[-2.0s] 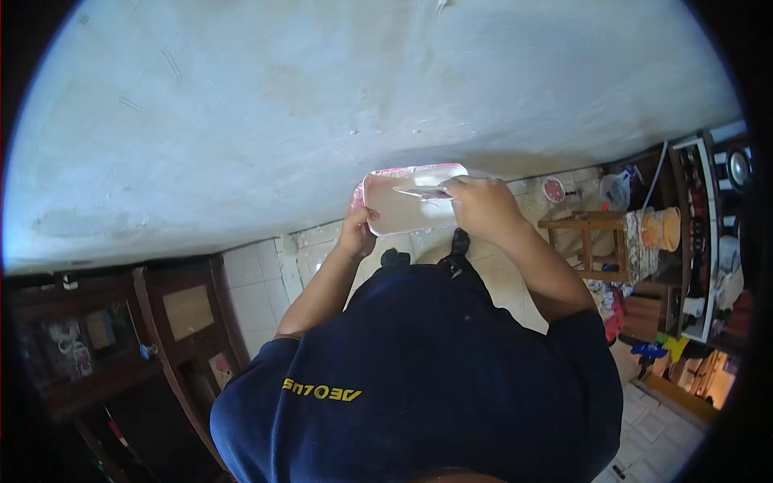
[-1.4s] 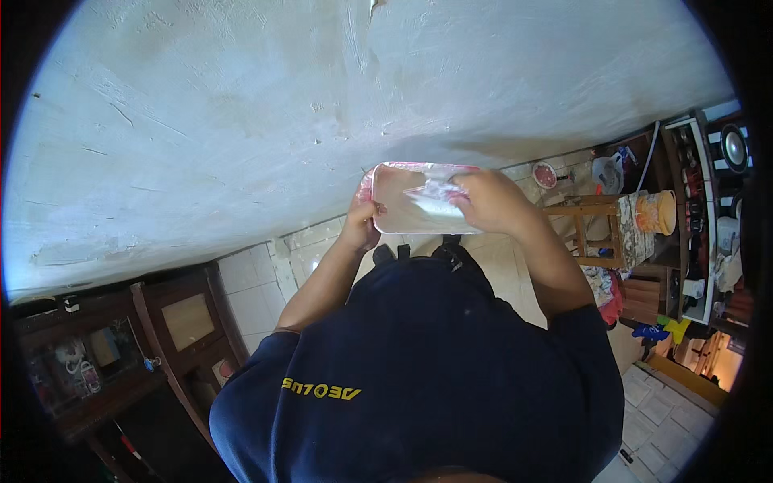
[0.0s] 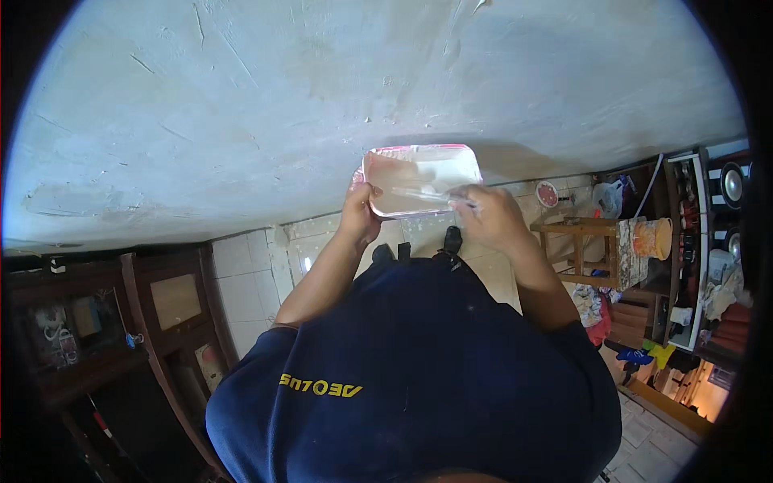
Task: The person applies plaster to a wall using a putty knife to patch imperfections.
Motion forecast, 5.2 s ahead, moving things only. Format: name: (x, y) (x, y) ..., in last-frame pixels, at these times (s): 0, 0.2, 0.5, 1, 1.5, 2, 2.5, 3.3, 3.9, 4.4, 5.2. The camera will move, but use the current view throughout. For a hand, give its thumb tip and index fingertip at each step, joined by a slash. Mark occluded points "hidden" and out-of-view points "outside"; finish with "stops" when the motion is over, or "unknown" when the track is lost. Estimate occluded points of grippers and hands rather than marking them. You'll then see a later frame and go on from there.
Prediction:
pink rectangular plaster tub: (422, 180) (418, 184) (414, 189) (401, 193) (386, 196) (387, 196) (386, 194) (386, 198) (373, 206) (368, 207) (343, 235)
red plaster-covered putty knife: (437, 198) (440, 212) (469, 174) (519, 75) (457, 75) (457, 59) outside (477, 4) (388, 145) (456, 161) (427, 156)
left hand: (376, 193)/(389, 171) (373, 188)/(385, 178) (370, 197)/(383, 180) (354, 206)/(368, 186) (341, 212)/(353, 190) (340, 211)/(354, 191) (340, 211)/(354, 192) (343, 213)/(356, 190) (333, 222)/(346, 201) (329, 226)/(338, 201) (299, 256)/(308, 231)
right hand: (463, 197)/(461, 189) (453, 213)/(446, 206) (475, 190)/(474, 178) (551, 111)/(543, 68) (484, 105)/(466, 72) (514, 88)/(488, 52) (563, 29)/outside (533, 56)/(507, 10) (414, 161)/(404, 141) (457, 172)/(455, 160) (440, 159)/(431, 157)

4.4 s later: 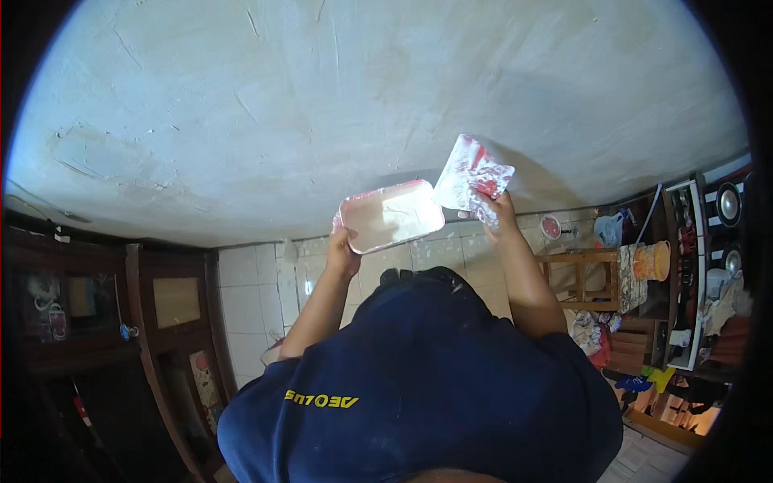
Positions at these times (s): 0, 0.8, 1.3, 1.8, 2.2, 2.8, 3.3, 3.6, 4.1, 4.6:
pink rectangular plaster tub: (390, 217) (365, 241) (328, 233) (319, 226) (318, 220) (321, 221) (322, 218) (321, 218) (322, 221) (323, 224)
red plaster-covered putty knife: (473, 179) (447, 174) (467, 147) (449, 159) (439, 187) (463, 140) (424, 182) (422, 192) (452, 133) (422, 188)
left hand: (353, 232)/(361, 211) (322, 256)/(331, 235) (280, 241)/(295, 221) (270, 235)/(288, 214) (270, 230)/(289, 209) (271, 232)/(289, 211) (271, 229)/(289, 209) (270, 228)/(288, 209) (274, 236)/(291, 214) (271, 239)/(288, 219)
right hand: (474, 188)/(472, 178) (458, 177)/(450, 175) (492, 148)/(481, 144) (455, 170)/(458, 159) (447, 191)/(446, 186) (468, 149)/(475, 134) (430, 191)/(429, 188) (424, 196)/(425, 192) (458, 151)/(462, 130) (429, 194)/(428, 192)

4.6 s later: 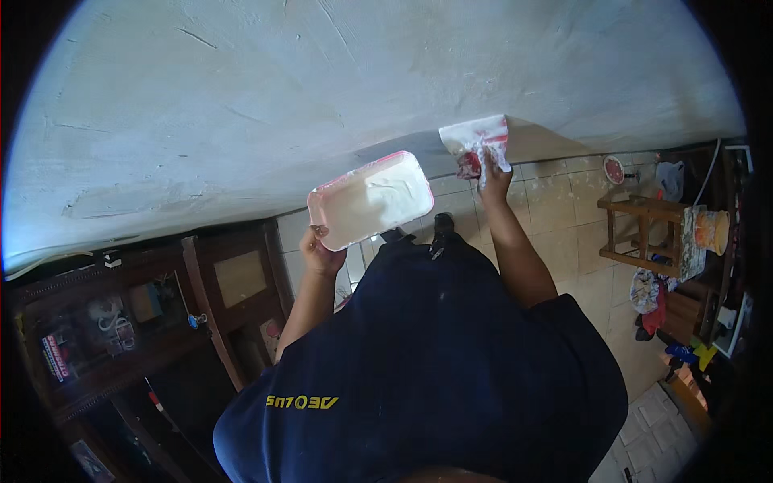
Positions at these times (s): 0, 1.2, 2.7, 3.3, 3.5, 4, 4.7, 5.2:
pink rectangular plaster tub: (371, 200) (372, 205) (374, 202) (382, 218) (375, 223) (401, 213) (442, 192) (418, 193)
red plaster-covered putty knife: (477, 145) (490, 100) (491, 143) (370, 202) (367, 204) (397, 199) (439, 170) (449, 167)
left hand: (317, 226)/(332, 200) (322, 233)/(337, 205) (324, 231)/(337, 204) (333, 233)/(349, 204) (333, 233)/(349, 203) (356, 219)/(374, 188) (393, 200)/(409, 169) (372, 207)/(384, 173)
right hand: (486, 151)/(484, 148) (500, 117)/(504, 108) (507, 147)/(506, 138) (386, 215)/(391, 198) (381, 216)/(385, 200) (412, 207)/(416, 192) (453, 180)/(457, 169) (460, 159)/(466, 157)

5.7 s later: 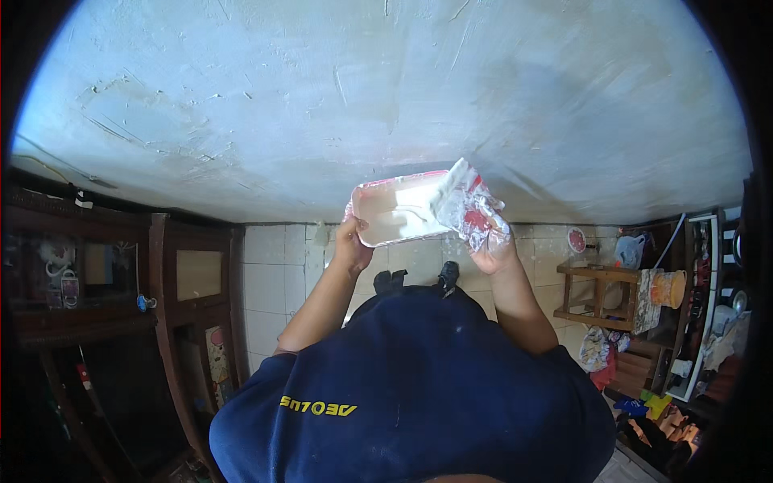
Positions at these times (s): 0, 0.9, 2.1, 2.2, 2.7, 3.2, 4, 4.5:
pink rectangular plaster tub: (407, 209) (397, 210) (369, 230) (366, 232) (369, 230) (363, 240) (367, 234) (353, 240)
red plaster-covered putty knife: (466, 203) (469, 178) (462, 159) (460, 179) (501, 75) (457, 167) (491, 73) (450, 159)
left hand: (362, 222)/(375, 197) (349, 227)/(364, 202) (325, 244)/(338, 223) (321, 247)/(335, 224) (323, 246)/(337, 225) (318, 255)/(333, 232) (323, 247)/(336, 228) (310, 256)/(325, 236)
right hand: (486, 204)/(476, 191) (488, 181)/(486, 171) (471, 169)/(476, 162) (468, 178)/(473, 171) (538, 93)/(526, 77) (462, 168)/(470, 161) (532, 96)/(514, 76) (457, 164)/(463, 157)

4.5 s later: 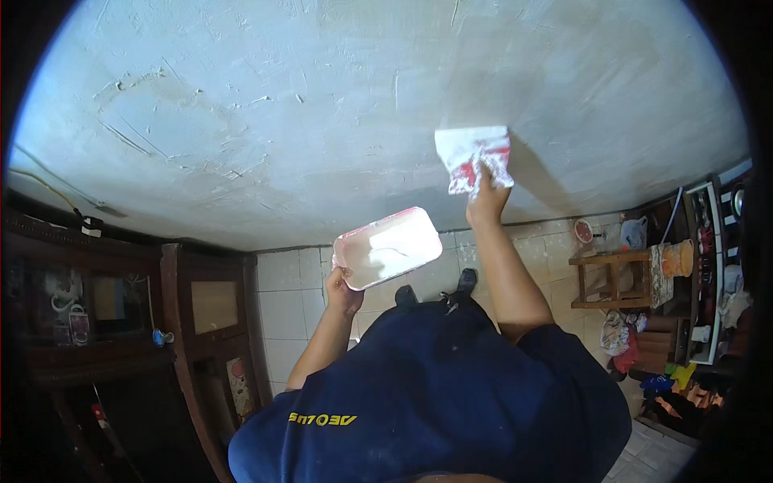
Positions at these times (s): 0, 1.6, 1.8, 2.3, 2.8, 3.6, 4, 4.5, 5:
pink rectangular plaster tub: (386, 248) (389, 250) (390, 251) (396, 250) (386, 247) (387, 242) (385, 247) (398, 240) (408, 245)
red plaster-covered putty knife: (475, 158) (477, 199) (485, 174) (551, 109) (478, 197) (526, 120) (476, 197) (545, 142) (511, 167)
left hand: (346, 267)/(358, 247) (346, 274)/(358, 253) (347, 277)/(360, 254) (352, 275)/(364, 251) (339, 268)/(352, 247) (341, 265)/(354, 241) (339, 269)/(353, 246) (350, 260)/(365, 237) (362, 262)/(378, 240)
right hand: (482, 161)/(486, 155) (477, 198)/(476, 196) (489, 171)/(487, 170) (562, 118)/(557, 107) (478, 201)/(480, 198) (535, 132)/(537, 120) (480, 199)/(480, 195) (554, 139)/(550, 136) (517, 173)/(517, 170)

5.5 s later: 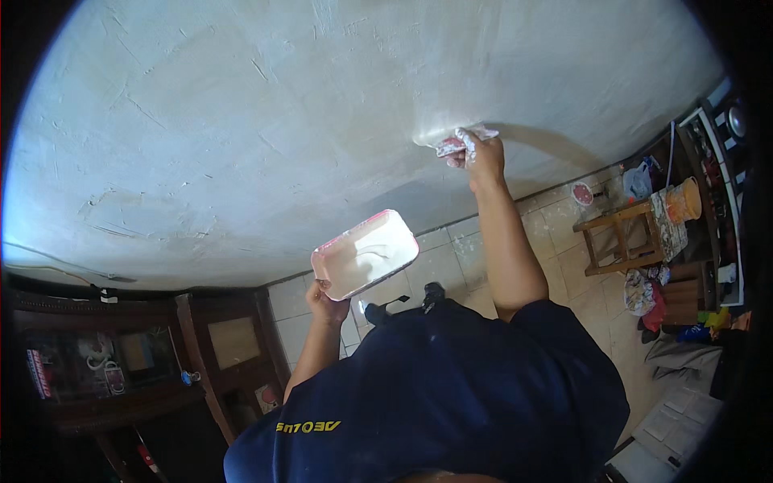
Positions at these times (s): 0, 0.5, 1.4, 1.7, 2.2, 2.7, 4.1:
pink rectangular plaster tub: (365, 255) (391, 241) (401, 248) (410, 248) (444, 242) (441, 229) (407, 235)
red plaster-covered putty knife: (452, 141) (447, 190) (392, 240) (399, 235) (427, 225) (481, 204) (500, 151)
left hand: (322, 277)/(336, 255) (344, 257)/(356, 234) (364, 257)/(379, 234) (375, 259)/(389, 234) (406, 253)/(418, 226) (398, 249)/(410, 225) (362, 254)/(377, 234)
right hand: (458, 133)/(457, 134) (461, 199)/(458, 196) (410, 249)/(401, 242) (420, 248)/(410, 240) (443, 234)/(439, 230) (488, 204)/(485, 201) (511, 148)/(507, 144)

